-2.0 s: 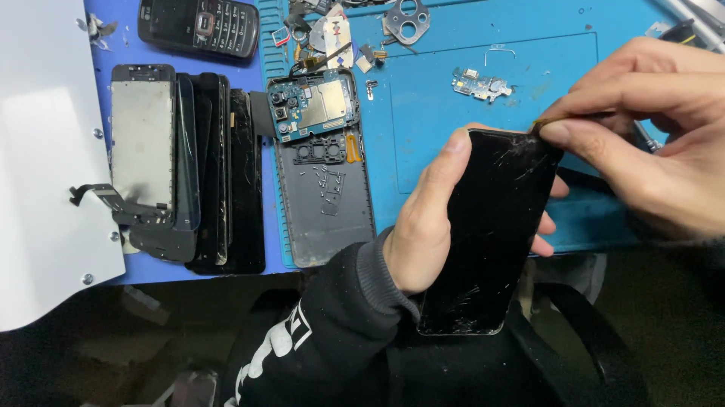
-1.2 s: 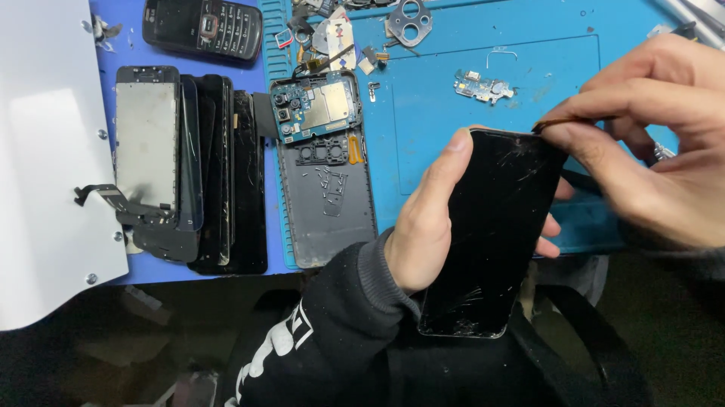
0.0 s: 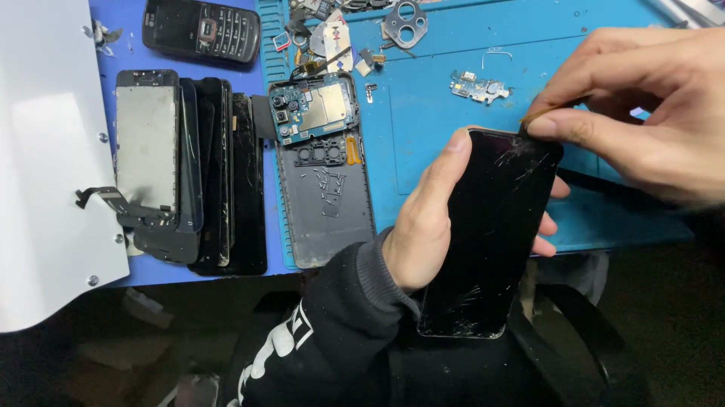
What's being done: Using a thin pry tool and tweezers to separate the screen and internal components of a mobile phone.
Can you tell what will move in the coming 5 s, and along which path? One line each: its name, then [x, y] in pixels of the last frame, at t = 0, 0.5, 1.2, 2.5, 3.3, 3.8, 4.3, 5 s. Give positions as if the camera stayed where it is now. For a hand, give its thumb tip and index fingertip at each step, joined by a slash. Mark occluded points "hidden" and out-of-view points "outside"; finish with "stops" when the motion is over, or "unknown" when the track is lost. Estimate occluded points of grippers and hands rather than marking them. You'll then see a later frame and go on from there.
cracked black smartphone: [491, 233] [490, 233] [491, 232] [490, 232] [489, 235] [490, 232] [464, 201] [472, 224]
razor blade with yellow tape: [532, 119] [539, 116] [542, 115] [530, 125] [534, 125] [558, 97] [539, 156] [557, 175]
thin translucent plastic pry sheet: hidden hidden hidden hidden hidden hidden [529, 37] [558, 89]
left hand: [454, 134]/[540, 164] [453, 127]/[546, 167] [454, 129]/[546, 162] [453, 129]/[544, 163] [457, 126]/[546, 168] [455, 125]/[546, 164] [385, 95]/[499, 99] [382, 106]/[454, 56]
right hand: [541, 119]/[530, 113] [544, 123]/[536, 113] [561, 111]/[554, 101] [551, 122]/[540, 107] [548, 121]/[535, 119] [560, 115]/[556, 106] [559, 181]/[564, 153] [536, 254]/[517, 247]

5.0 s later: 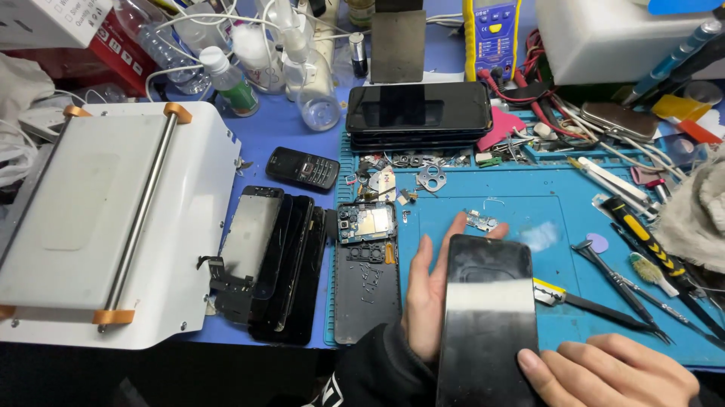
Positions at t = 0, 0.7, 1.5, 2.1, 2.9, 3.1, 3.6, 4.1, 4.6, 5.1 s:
cracked black smartphone: [489, 328] [461, 272] [458, 264] [447, 275] [459, 277] [458, 275] [456, 275] stops
black metal tweezers: [612, 315] [612, 315] [612, 315] [680, 305] [624, 361] [631, 375] [633, 379] [611, 342] [601, 336] [607, 320]
thin translucent plastic pry sheet: [539, 236] [576, 299] [564, 339] [545, 350] [541, 330] [538, 326] [537, 323] [536, 319] stops
left hand: [424, 236]/[471, 211] [422, 270]/[440, 206] [443, 245]/[459, 212] [406, 261]/[452, 232] [438, 266]/[457, 241] [438, 266]/[456, 243] [444, 265]/[458, 246] [450, 261]/[454, 236] [448, 265]/[454, 237] [450, 257]/[452, 233]
right hand: [548, 364]/[528, 352] [469, 343]/[460, 306] outside [686, 306]/[693, 325] [619, 358]/[616, 361] [626, 381]/[612, 373] [651, 370]/[610, 372] [618, 359]/[609, 357] [606, 330]/[607, 331] unknown

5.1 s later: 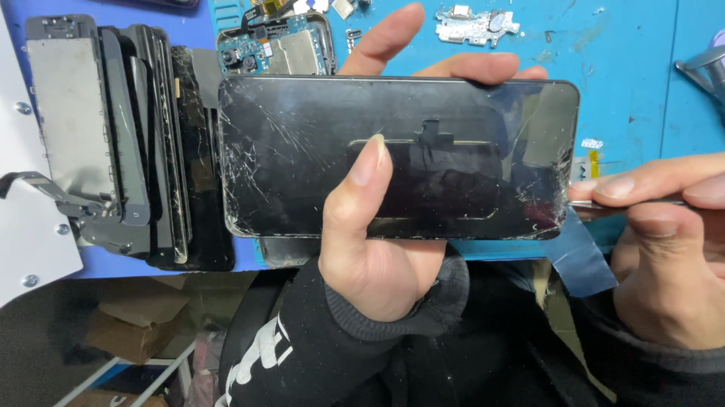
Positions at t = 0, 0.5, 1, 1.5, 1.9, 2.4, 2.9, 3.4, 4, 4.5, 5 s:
cracked black smartphone: [398, 157] [393, 165] [380, 159] [373, 158] [377, 167] [379, 168] [384, 170] [376, 177] [394, 160] stops
black metal tweezers: [677, 178] [698, 148] [718, 119] [714, 139] [717, 222] outside [710, 244] outside [673, 205] [663, 205] [687, 211]
thin translucent plastic pry sheet: [579, 258] [591, 256] [590, 257] [585, 267] [588, 285] [591, 292] [596, 298] [583, 304] [596, 270] [590, 255] [611, 255]
left hand: [381, 140]/[405, 49] [392, 173]/[406, 64] [353, 159]/[381, 54] [345, 163]/[372, 50] [332, 162]/[377, 55] [339, 162]/[381, 62] [341, 162]/[388, 64] [341, 171]/[388, 62] [369, 155]/[397, 55] [393, 163]/[409, 57] [400, 140]/[406, 2]

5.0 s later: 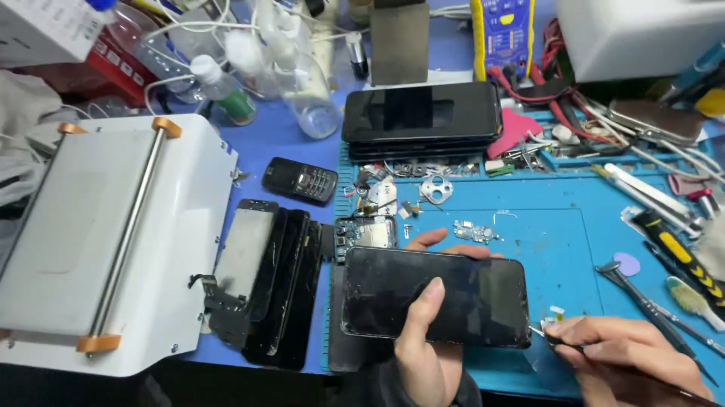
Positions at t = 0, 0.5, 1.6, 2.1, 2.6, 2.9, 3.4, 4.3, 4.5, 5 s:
cracked black smartphone: [435, 296] [416, 284] [418, 289] [428, 288] [437, 280] [435, 280] [434, 285] [429, 285] stops
black metal tweezers: [617, 364] [619, 299] [646, 316] [617, 330] [601, 338] [590, 335] [591, 336] [595, 345] stops
thin translucent plastic pry sheet: [542, 355] [533, 335] [533, 345] [541, 342] [538, 333] [533, 333] [532, 342] [534, 343] [532, 339] [530, 337]
left hand: [437, 284]/[440, 233] [421, 273]/[412, 218] [421, 279]/[415, 225] [426, 281]/[426, 241] [436, 278]/[438, 239] [435, 280]/[438, 241] [432, 277]/[437, 240] [433, 278]/[431, 237] [431, 281]/[433, 245] [436, 289]/[431, 245]
right hand: [565, 349]/[599, 347] [567, 281]/[590, 274] [599, 288]/[608, 299] [587, 325]/[630, 297] [592, 341]/[607, 331] [583, 328]/[599, 321] [581, 333]/[593, 318] [582, 343]/[598, 325] stops

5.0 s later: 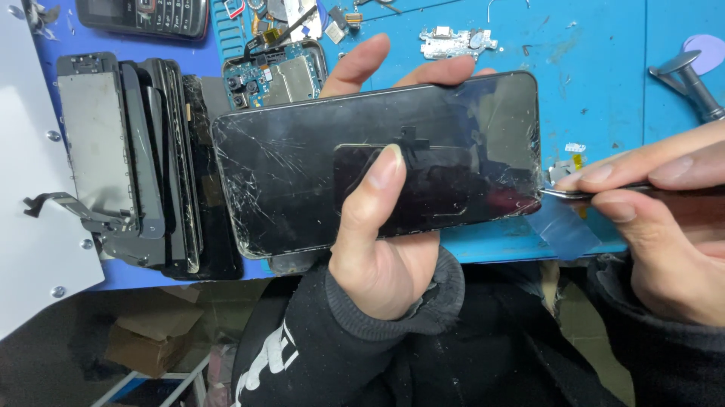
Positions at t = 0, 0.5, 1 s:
black metal tweezers: [640, 189] [647, 192] [640, 137]
thin translucent plastic pry sheet: [563, 228] [564, 226] [558, 245]
left hand: [392, 172]/[382, 78] [382, 171]/[377, 80] [342, 162]/[360, 78]
right hand: [618, 186]/[658, 166] [627, 194]/[671, 176] [583, 130]/[615, 120]

